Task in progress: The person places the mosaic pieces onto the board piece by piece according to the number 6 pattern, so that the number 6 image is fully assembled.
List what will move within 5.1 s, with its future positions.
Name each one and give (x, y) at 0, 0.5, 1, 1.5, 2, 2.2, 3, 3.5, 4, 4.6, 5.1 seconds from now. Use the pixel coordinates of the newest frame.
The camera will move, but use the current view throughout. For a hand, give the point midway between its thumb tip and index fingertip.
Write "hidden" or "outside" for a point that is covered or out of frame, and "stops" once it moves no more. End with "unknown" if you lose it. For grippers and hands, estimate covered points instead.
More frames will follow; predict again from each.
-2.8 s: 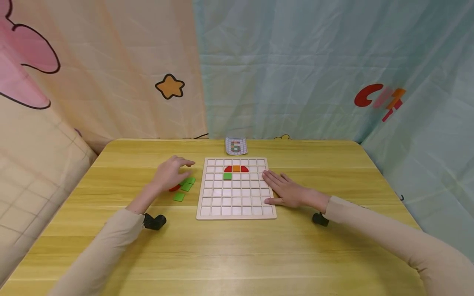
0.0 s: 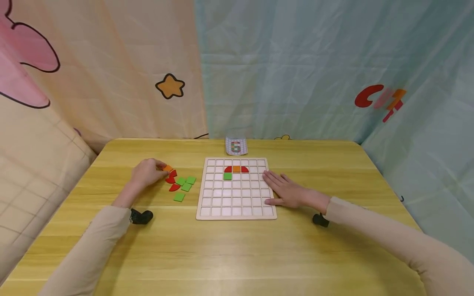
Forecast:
orange square tile: (168, 169) (168, 168) (186, 166) (204, 175) (217, 179) (222, 182) (227, 184) stops
left hand: (164, 169) (165, 168) (183, 168) (201, 175) (215, 181) (220, 183) (224, 184) (225, 184) (220, 181) (194, 179) (191, 180)

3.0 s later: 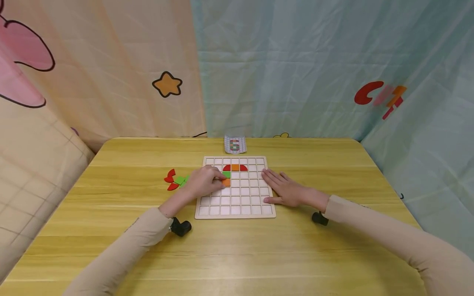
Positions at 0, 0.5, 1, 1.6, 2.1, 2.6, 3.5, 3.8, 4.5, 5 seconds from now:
green square tile: (189, 179) (189, 179) (189, 179) (189, 179) (189, 179) (192, 177) (194, 175) (200, 174) (220, 176) (230, 179)
left hand: (223, 183) (224, 183) (219, 180) (193, 178) (189, 179) (193, 178) (193, 177) (199, 177) (220, 180) (231, 182)

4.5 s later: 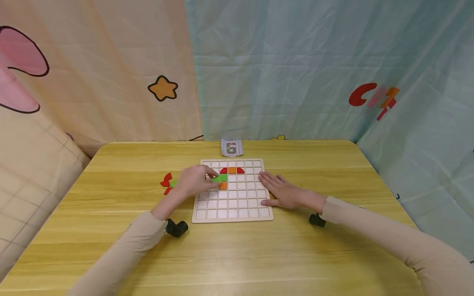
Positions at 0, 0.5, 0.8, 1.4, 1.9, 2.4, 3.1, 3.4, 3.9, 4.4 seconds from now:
green square tile: (217, 179) (227, 182) (231, 184) stops
left hand: (217, 182) (228, 185) (231, 186) (232, 187) (231, 186) (222, 177) (198, 176) (184, 176) (164, 177) (160, 177)

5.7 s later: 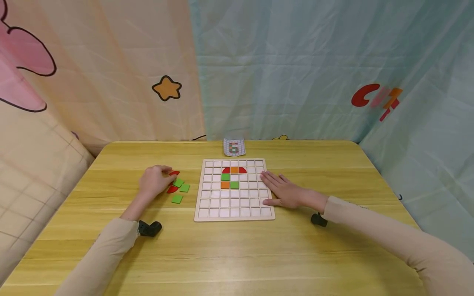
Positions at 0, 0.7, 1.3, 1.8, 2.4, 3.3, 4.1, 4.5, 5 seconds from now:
red quarter-circle tile: (175, 173) (174, 173) (181, 169) (192, 169) (214, 171) (238, 181) (243, 185) stops
left hand: (171, 174) (171, 175) (177, 172) (189, 170) (211, 172) (236, 182) (241, 185) stops

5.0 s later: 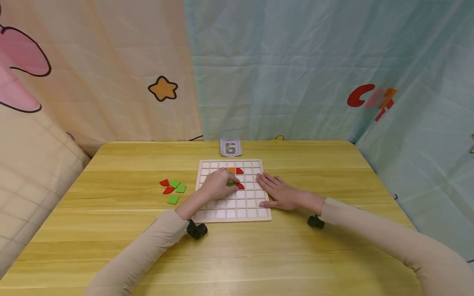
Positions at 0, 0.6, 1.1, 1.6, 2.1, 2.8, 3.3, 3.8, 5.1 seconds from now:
green square tile: (181, 188) (181, 188) (181, 188) (181, 188) (181, 188) (181, 189) (182, 187) (190, 186) (231, 190)
left hand: (237, 186) (223, 183) (203, 182) (186, 186) (180, 188) (181, 189) (182, 188) (190, 187) (232, 191)

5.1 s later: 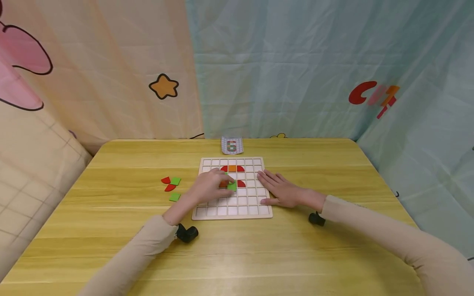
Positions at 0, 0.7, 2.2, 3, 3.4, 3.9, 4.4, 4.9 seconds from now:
green square tile: (232, 187) (242, 191) stops
left hand: (233, 189) (242, 193) (231, 188) (192, 184) (178, 187) (168, 188) stops

